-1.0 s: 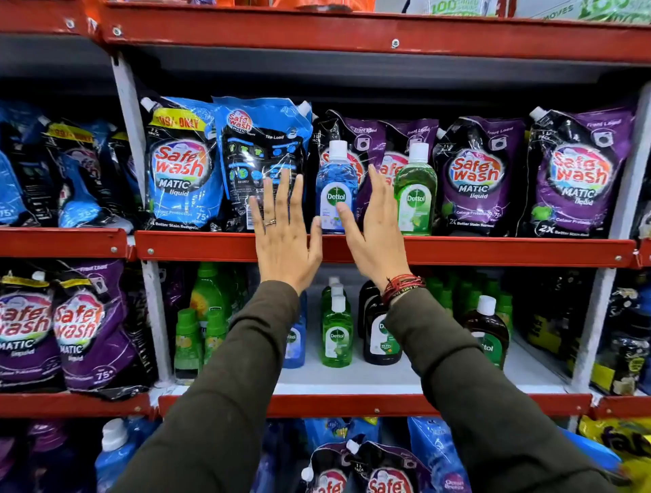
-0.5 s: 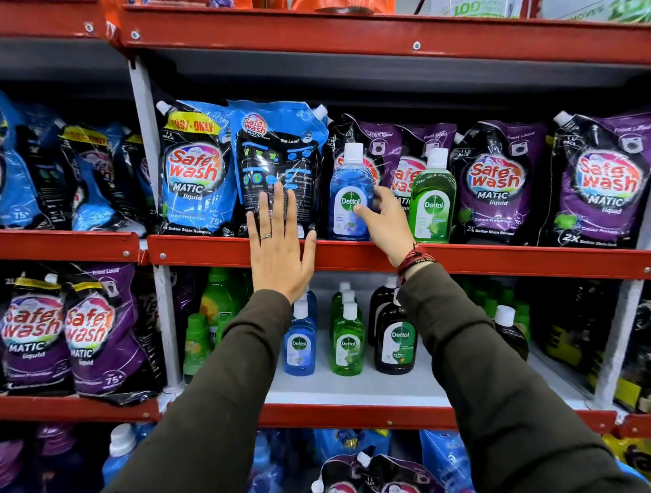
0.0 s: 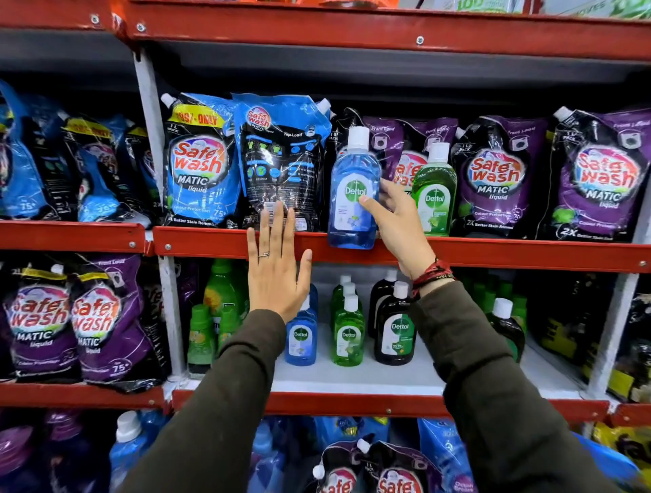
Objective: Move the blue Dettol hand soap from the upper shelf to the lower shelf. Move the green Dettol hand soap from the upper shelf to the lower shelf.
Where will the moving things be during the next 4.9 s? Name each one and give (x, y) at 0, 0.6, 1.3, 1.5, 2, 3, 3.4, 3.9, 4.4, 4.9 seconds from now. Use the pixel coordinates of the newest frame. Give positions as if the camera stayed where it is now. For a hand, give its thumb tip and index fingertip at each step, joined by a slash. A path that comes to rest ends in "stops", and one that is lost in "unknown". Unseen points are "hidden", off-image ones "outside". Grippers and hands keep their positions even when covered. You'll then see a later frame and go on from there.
blue Dettol bottle: (354, 196) (320, 320) (298, 347) stops
green Dettol bottle: (434, 195) (434, 195) (434, 195) (434, 195) (434, 195) (431, 195) (430, 185) (405, 267) (368, 345) (354, 351)
left hand: (304, 250)/(286, 212) (283, 355)/(274, 318) (293, 379)/(271, 349) (292, 379)/(270, 350) (340, 341)/(322, 304) (375, 257)/(364, 221) (375, 257)/(364, 220) (363, 332)/(351, 295) (354, 401)/(337, 374) (351, 407)/(337, 380)
right hand: (357, 195)/(371, 180) (328, 327)/(333, 306) (308, 356)/(314, 338) (310, 354)/(318, 337) (370, 322)/(375, 298) (444, 199)/(451, 182) (442, 182)/(448, 165) (419, 269)/(423, 246) (380, 351)/(387, 331) (365, 354)/(371, 336)

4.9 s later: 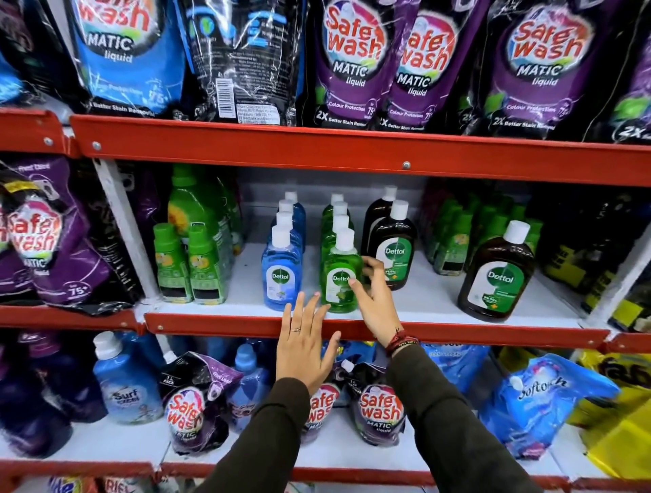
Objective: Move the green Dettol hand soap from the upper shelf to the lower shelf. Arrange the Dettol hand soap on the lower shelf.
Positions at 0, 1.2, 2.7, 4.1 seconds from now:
dark brown Dettol bottle: (497, 276) (489, 278) (406, 273) (400, 270)
left hand: (335, 332)/(322, 305) (336, 331)/(323, 307) (390, 284)/(375, 269) (323, 280)/(319, 261)
right hand: (354, 280)/(361, 261) (486, 282)/(503, 274) (435, 276)/(421, 270) (355, 281)/(358, 269)

